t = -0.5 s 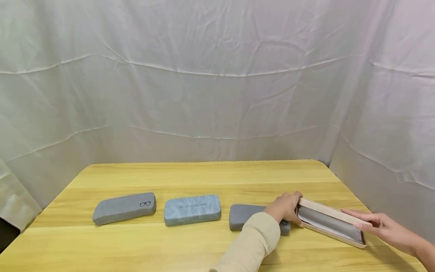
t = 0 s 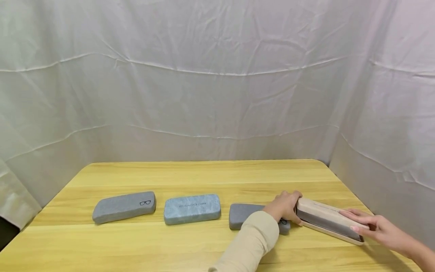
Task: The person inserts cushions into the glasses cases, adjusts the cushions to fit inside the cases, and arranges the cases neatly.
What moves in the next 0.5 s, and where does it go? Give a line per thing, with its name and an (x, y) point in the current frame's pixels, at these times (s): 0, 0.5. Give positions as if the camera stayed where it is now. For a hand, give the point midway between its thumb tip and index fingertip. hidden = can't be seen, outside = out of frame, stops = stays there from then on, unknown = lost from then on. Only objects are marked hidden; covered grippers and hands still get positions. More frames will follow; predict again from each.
beige glasses case: (331, 221) (323, 213)

